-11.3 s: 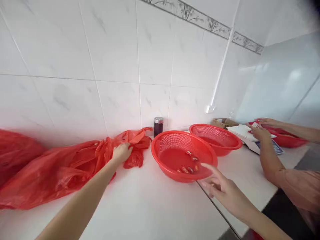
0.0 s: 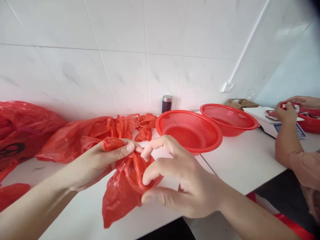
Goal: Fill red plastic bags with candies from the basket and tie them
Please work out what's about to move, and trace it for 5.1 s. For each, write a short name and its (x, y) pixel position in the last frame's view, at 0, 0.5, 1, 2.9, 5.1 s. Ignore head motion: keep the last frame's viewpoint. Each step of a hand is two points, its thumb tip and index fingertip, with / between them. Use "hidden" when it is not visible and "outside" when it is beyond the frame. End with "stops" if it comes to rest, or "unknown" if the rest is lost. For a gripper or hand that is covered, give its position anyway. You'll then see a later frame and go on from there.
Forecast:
red plastic bag: (127, 187) (134, 188) (135, 185) (138, 182) hidden
left hand: (135, 147)/(141, 154) (125, 162)/(134, 158) (97, 177)/(99, 186) (114, 164)/(112, 172) unknown
right hand: (146, 189)/(148, 182) (136, 160)/(129, 158) (161, 161)/(168, 167) (159, 175)/(167, 171) outside

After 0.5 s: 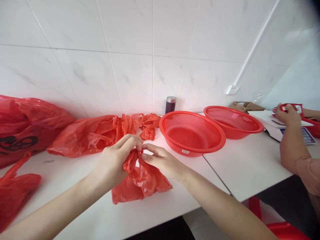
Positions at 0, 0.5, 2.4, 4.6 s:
left hand: (132, 157)/(141, 154) (104, 171)/(106, 180) (119, 160)/(117, 167) unknown
right hand: (142, 155)/(135, 153) (164, 159)/(171, 166) (162, 174)/(170, 170) outside

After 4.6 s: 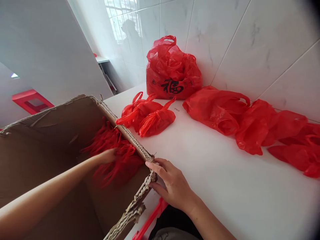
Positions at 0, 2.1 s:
tied red plastic bag: (157, 121) (121, 165)

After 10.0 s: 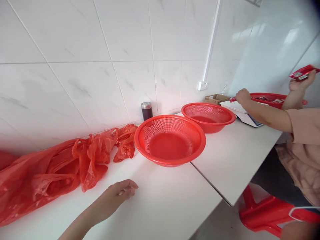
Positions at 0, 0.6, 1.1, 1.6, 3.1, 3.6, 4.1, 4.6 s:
crumpled red plastic bag: (124, 152) (124, 152) (124, 152) (123, 175) (113, 165) (137, 207) (139, 212) (146, 190)
left hand: (133, 190)/(136, 193) (133, 192)/(135, 195) (127, 160)/(125, 150) (120, 184)/(117, 189) unknown

